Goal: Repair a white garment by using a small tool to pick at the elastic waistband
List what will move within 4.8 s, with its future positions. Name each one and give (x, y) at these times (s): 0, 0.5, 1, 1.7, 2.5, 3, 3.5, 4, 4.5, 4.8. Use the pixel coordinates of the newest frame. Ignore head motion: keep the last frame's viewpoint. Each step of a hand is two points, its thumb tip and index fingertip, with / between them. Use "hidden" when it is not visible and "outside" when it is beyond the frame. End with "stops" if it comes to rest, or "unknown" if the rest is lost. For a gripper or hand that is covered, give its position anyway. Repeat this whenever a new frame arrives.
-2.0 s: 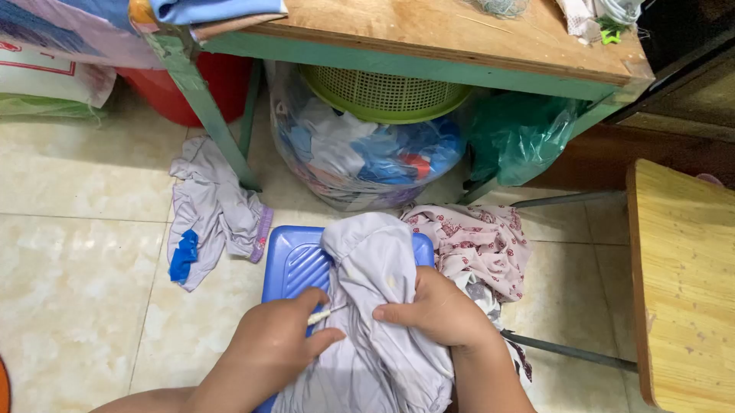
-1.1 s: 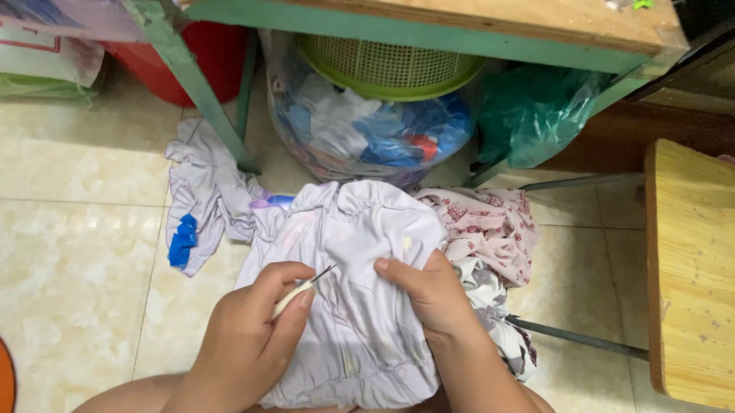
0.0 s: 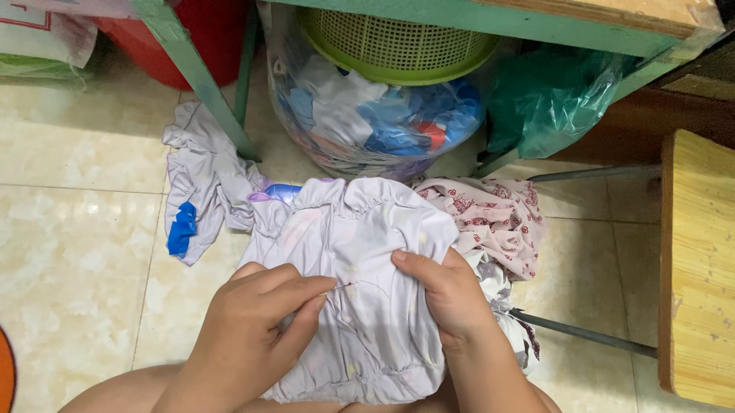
cream-handled seam ripper: (323, 294) (324, 294) (326, 294) (308, 303) (289, 296) (331, 304) (338, 294) (343, 297) (325, 298) (342, 297)
left hand: (320, 297)/(335, 284) (321, 296)/(336, 285) (321, 295)/(336, 284) (322, 303)/(338, 293) (302, 295)/(318, 284) (333, 308)/(346, 296) (330, 301)/(346, 288) (334, 303)/(349, 292) (322, 306)/(335, 294) (334, 303)/(349, 294)
right hand: (395, 258)/(388, 240) (395, 258)/(391, 234) (395, 258)/(389, 236) (394, 258)/(390, 230) (369, 277)/(373, 236) (386, 264)/(385, 231) (386, 267)/(387, 228) (383, 270)/(383, 232) (384, 265)/(389, 227) (384, 265)/(388, 228)

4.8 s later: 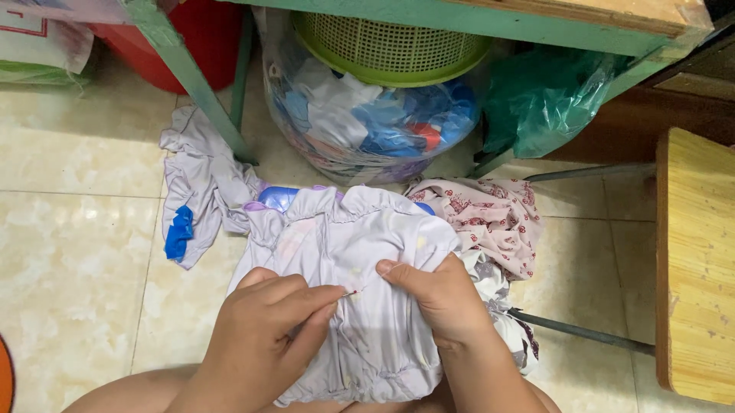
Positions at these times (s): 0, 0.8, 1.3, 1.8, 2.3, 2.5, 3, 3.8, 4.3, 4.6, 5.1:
cream-handled seam ripper: (338, 298) (272, 327) (336, 299) (339, 296) (339, 296) (340, 297) (315, 303) (339, 298) (338, 299) (338, 299) (312, 310)
left hand: (330, 304)/(344, 295) (282, 328)/(289, 316) (324, 306)/(339, 297) (329, 303)/(343, 294) (329, 303)/(343, 294) (334, 303)/(346, 294) (304, 312)/(320, 298) (332, 303)/(344, 296) stops

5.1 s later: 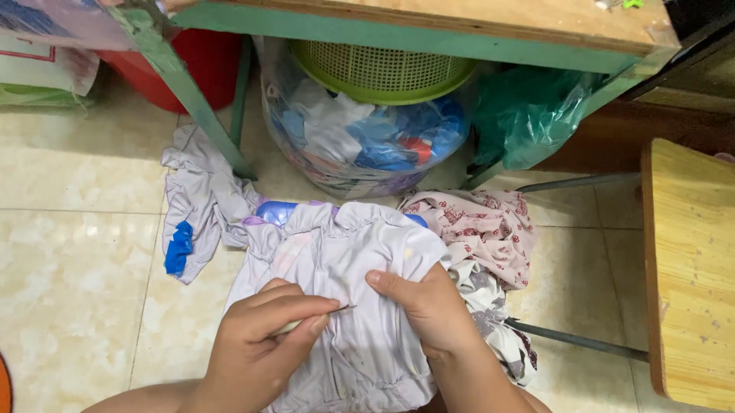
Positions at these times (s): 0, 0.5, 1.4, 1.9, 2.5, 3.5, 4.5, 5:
cream-handled seam ripper: (308, 320) (300, 299) (332, 307) (333, 307) (272, 286) (340, 305) (269, 292) (341, 304)
left hand: (325, 318)/(338, 305) (318, 294)/(330, 283) (323, 318)/(337, 308) (326, 316)/(340, 305) (271, 295)/(281, 281) (330, 313)/(343, 299) (267, 299)/(277, 282) (332, 314)/(344, 302)
right hand: (369, 275)/(374, 236) (350, 319)/(343, 266) (362, 296)/(369, 236) (362, 295)/(368, 241) (366, 294)/(370, 239) (371, 288)/(380, 241) stops

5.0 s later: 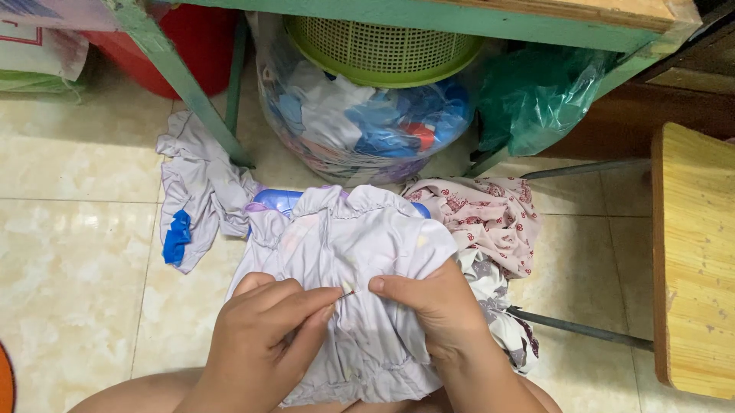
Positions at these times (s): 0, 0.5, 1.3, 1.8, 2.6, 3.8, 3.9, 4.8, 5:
cream-handled seam ripper: (338, 297) (340, 303) (323, 305) (336, 303) (340, 308) (342, 306) (328, 312) (339, 310) (339, 310)

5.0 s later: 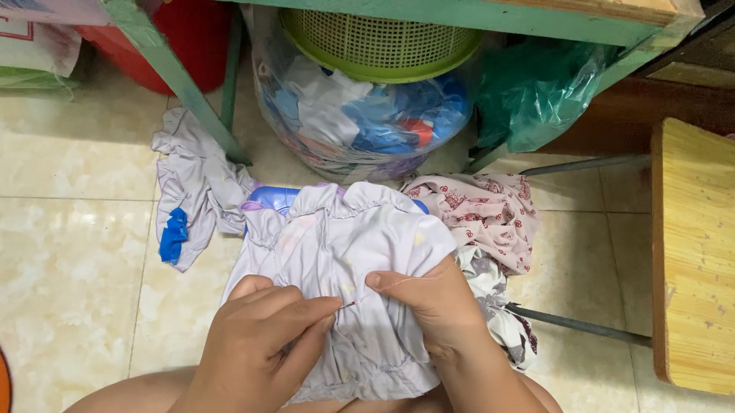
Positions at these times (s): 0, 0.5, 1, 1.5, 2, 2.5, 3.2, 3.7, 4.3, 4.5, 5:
white garment with elastic waistband: (343, 289) (342, 291) (342, 292) (342, 290) (338, 286) (337, 284) (335, 289) (334, 290) (355, 293) (343, 291) (337, 274)
cream-handled seam ripper: (338, 309) (323, 314) (275, 269) (280, 251) (300, 295) (326, 303) (290, 286) (299, 291) (310, 257) (473, 30) outside
left hand: (325, 317)/(340, 307) (330, 315)/(343, 306) (275, 276)/(286, 258) (279, 251)/(290, 239) (304, 299)/(315, 288) (315, 306)/(329, 303) (316, 284)/(318, 284) (325, 290)/(326, 298) (347, 256)/(346, 265) (495, 48)/(458, 70) unknown
right hand: (366, 276)/(377, 230) (366, 277)/(377, 231) (365, 269)/(377, 221) (360, 296)/(368, 248) (365, 278)/(371, 228) (365, 279)/(371, 229) (352, 293)/(359, 239) (346, 299)/(354, 251) (354, 292)/(357, 236) (344, 292)/(352, 251) (342, 287)/(340, 258)

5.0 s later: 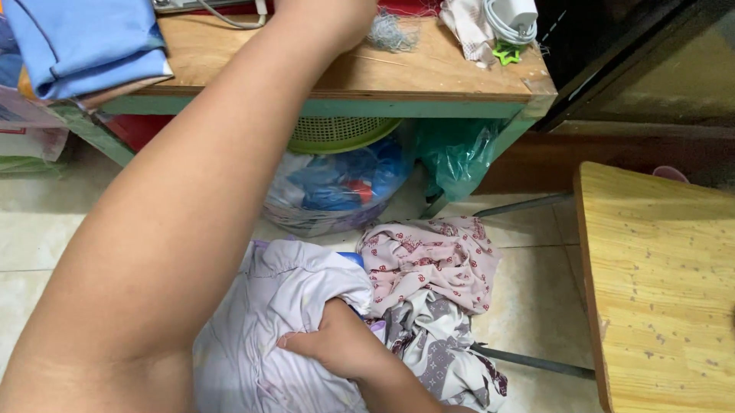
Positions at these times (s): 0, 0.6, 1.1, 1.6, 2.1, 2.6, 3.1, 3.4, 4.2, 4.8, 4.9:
white garment with elastic waistband: (279, 327) (274, 340) (279, 345) (268, 342) stops
cream-handled seam ripper: (349, 105) (345, 77) (223, 357) (251, 364) (254, 361) (153, 321) (248, 367) (247, 367) (234, 368) (252, 367) (251, 366)
right hand: (279, 339)/(286, 311) (292, 349)/(306, 303) (285, 328)/(301, 272) (282, 337)/(302, 274) (286, 340)/(308, 279) (281, 357)/(312, 280) (275, 360)/(302, 279) (272, 359)/(302, 279) (279, 356)/(309, 281) (272, 357)/(302, 276) (275, 357)/(303, 279)

